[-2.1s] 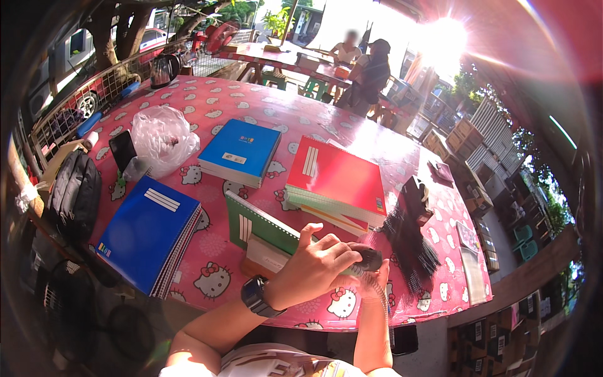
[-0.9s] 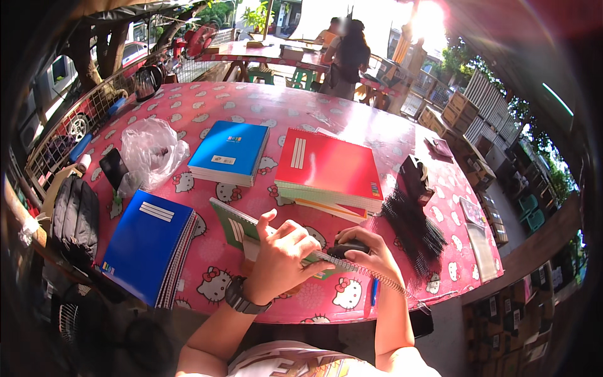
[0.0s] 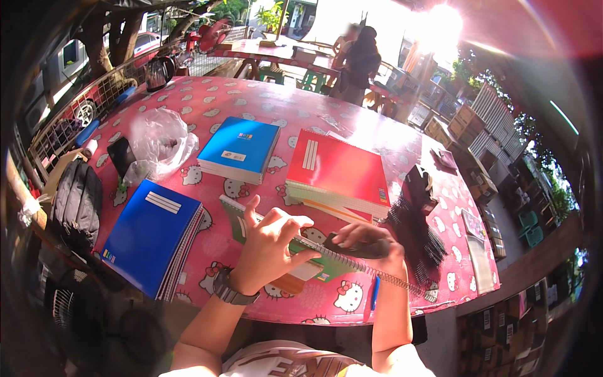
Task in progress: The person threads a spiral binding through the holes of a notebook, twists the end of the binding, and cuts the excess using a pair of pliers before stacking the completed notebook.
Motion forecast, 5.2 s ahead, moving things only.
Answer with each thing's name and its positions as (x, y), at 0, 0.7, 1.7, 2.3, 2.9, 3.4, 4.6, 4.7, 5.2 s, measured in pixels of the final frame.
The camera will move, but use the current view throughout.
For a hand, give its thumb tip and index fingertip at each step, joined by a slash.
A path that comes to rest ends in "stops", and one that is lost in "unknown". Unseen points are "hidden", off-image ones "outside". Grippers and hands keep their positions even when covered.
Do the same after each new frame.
green notebook: (294, 251) (292, 249) (290, 240) (287, 239) (290, 238) (287, 237) (293, 223) stops
blue-handled pliers: (375, 292) (375, 292) (375, 292) (375, 292) (375, 292) hidden (374, 280) (353, 282) (272, 261)
black rubber pad: (360, 247) (350, 232) (310, 205) (287, 200) (285, 184) (307, 202) (372, 247) stops
wooden notebook holder: (297, 275) (297, 275) (297, 275) (297, 275) (297, 275) (297, 275) (284, 252) stops
black spiral coil: (367, 270) (360, 267) (339, 247) (328, 246) (320, 237) (303, 230) (297, 210) stops
left hand: (317, 254)/(309, 224) (320, 251)/(309, 208) (255, 217)/(244, 197) (249, 207)/(239, 186) (240, 201)/(240, 183) (251, 217)/(245, 193) (264, 235)/(258, 229) (265, 233)/(260, 220) (263, 238)/(257, 225)
right hand: (383, 251)/(349, 242) (352, 229)/(331, 224) (316, 204)/(300, 200) (294, 197)/(285, 192) (284, 181)/(267, 186) (316, 197)/(310, 199) (378, 287)/(371, 267) (357, 287)/(347, 265) (282, 282)/(284, 247)

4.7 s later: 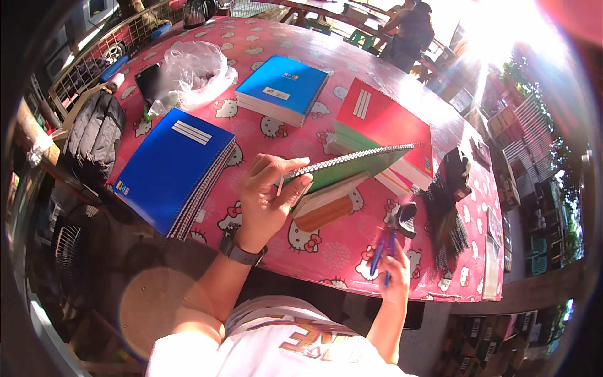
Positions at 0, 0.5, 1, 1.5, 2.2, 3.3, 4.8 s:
green notebook: (343, 170) (344, 175) (348, 174) (349, 172) (313, 132) (181, 167) (172, 167)
blue-handled pliers: (385, 251) (315, 210) (311, 223) (313, 231) (378, 245) (384, 250) (384, 250)
black spiral coil: (351, 156) (348, 160) (351, 159) (352, 159) (310, 69) (151, 131) (141, 141)
left hand: (309, 178)/(306, 162) (304, 183)/(302, 167) (301, 186)/(303, 168) (303, 188)/(305, 173) (288, 95)/(286, 78) (152, 137)/(145, 134) (108, 181)/(118, 171)
right hand: (386, 257)/(380, 231) (315, 235)/(328, 197) (299, 244)/(315, 208) (325, 231)/(306, 224) (380, 242)/(397, 229) (237, 177)/(235, 174) (227, 125)/(225, 127)

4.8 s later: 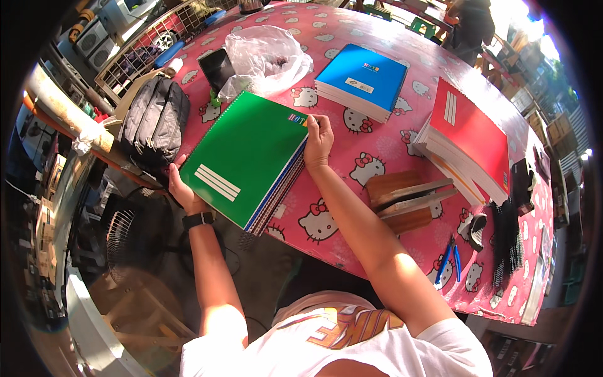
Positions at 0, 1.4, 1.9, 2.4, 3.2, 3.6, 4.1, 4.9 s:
red notebook: (471, 132) (471, 132) (482, 136) (427, 158) (440, 176) (430, 190) (443, 208) (424, 212)
wooden notebook holder: (407, 201) (397, 204) (406, 231) stops
left hand: (172, 167)/(184, 156) (153, 187)/(148, 176) (357, 199)/(364, 188) (372, 174)/(365, 144) (400, 160)/(402, 140) (380, 164)/(376, 135) (369, 133)/(376, 129) outside
right hand: (310, 115)/(307, 117) (413, 172)/(412, 150) (468, 155)/(468, 147) (472, 197)/(471, 189) (445, 223)/(446, 215) (438, 238)/(450, 219) (499, 228)/(488, 214) unknown

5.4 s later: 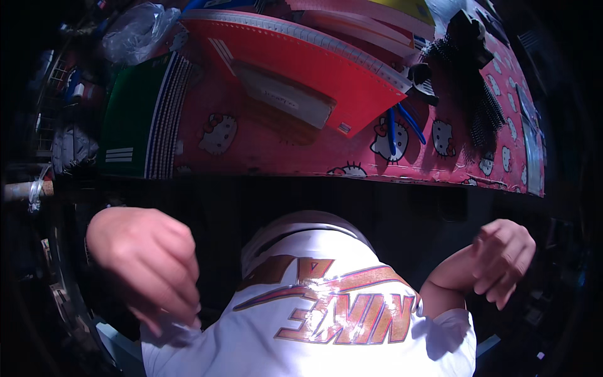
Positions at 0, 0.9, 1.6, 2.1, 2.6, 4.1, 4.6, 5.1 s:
red notebook: (297, 68) (297, 68) (272, 64) (268, 61) (262, 57) (254, 56) stops
black rubber pad: (422, 81) (422, 81) (422, 81) (422, 81) (422, 81) (415, 95) (418, 99) (400, 99)
black spiral coil: hidden hidden (430, 107) (400, 91) (395, 92) (439, 148) (436, 130) (418, 141)
left hand: (168, 320)/(198, 313) (276, 158)/(275, 96) (379, 94)/(392, 56) (377, 94)/(384, 58) (353, 84)/(365, 78) (382, 108)/(372, 94) (385, 104)/(373, 90) (375, 96)/(368, 84)
right hand: (487, 295)/(480, 291) (481, 72)/(484, 65) (426, 121)/(419, 82) (412, 105)/(401, 82) (409, 102)/(390, 81) (430, 104)/(430, 92) (410, 106)/(434, 86) (429, 109)/(381, 87)

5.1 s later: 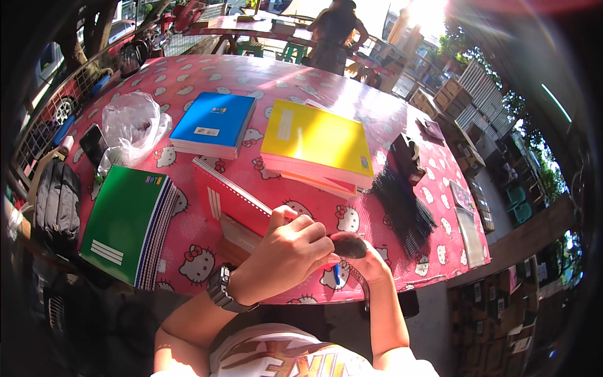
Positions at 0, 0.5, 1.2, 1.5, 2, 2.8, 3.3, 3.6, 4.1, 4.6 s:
red notebook: (243, 205) (246, 207) (282, 243) (307, 258) (306, 257) (252, 222) (269, 222) (269, 223) (278, 220) (277, 222)
black rubber pad: (350, 248) (348, 257) (335, 244) (346, 247) (327, 226) (307, 228) (286, 206) (294, 188) (284, 176) (267, 169)
black spiral coil: (362, 281) (382, 270) (356, 289) (374, 296) (366, 290) (349, 267) (334, 251) (326, 234) (316, 220) (299, 214)
left hand: (333, 260)/(329, 252) (336, 264)/(334, 249) (294, 254)/(285, 239) (307, 253)/(298, 228) (295, 246)/(282, 210) (309, 249)/(297, 178) (243, 194)/(228, 158) (239, 192)/(217, 154) (233, 185)/(215, 155) (227, 181)/(216, 153)
right hand: (371, 254)/(335, 235) (361, 267)/(341, 244) (335, 247)/(314, 235) (344, 248)/(326, 242) (312, 232)/(310, 233) (330, 225)/(307, 212) (313, 201)/(295, 193) (304, 187)/(297, 179) (297, 175)/(278, 177) (304, 149)/(265, 157)

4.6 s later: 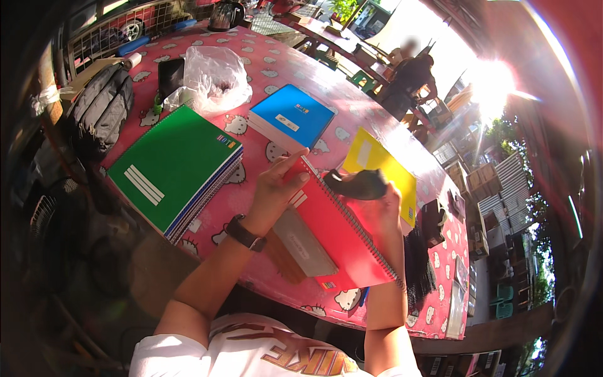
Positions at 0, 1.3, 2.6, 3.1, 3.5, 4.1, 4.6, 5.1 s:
red notebook: (334, 231) (351, 216) (370, 232) (374, 233) (375, 227) (153, 137) (184, 166) (195, 174)
yellow notebook: (383, 168) (383, 168) (383, 168) (383, 168) (383, 168) (383, 168) (382, 174) (400, 185)
blue-handled pliers: (364, 296) (371, 283) (320, 257) (320, 270) (373, 282) (375, 287) stops
black rubber pad: (358, 185) (363, 230) stops
wooden notebook holder: (300, 249) (337, 246) (359, 259) stops
black spiral coil: (360, 231) (357, 206) (373, 216) (372, 217) (371, 202) (190, 77) (228, 128) (240, 133)
left hand: (306, 177)/(305, 148) (278, 221)/(268, 210) (308, 224)/(309, 208) (304, 223)/(308, 204) (340, 199)/(351, 187) (201, 130)/(206, 130) (193, 200)/(219, 160) (321, 243)/(336, 200)
right hand: (389, 182)/(352, 173) (351, 291)/(378, 282) (309, 281)/(331, 247) (321, 284)/(316, 258) (363, 286)/(381, 278) (370, 266)/(381, 259) (408, 213)/(407, 214) (433, 214)/(433, 215)

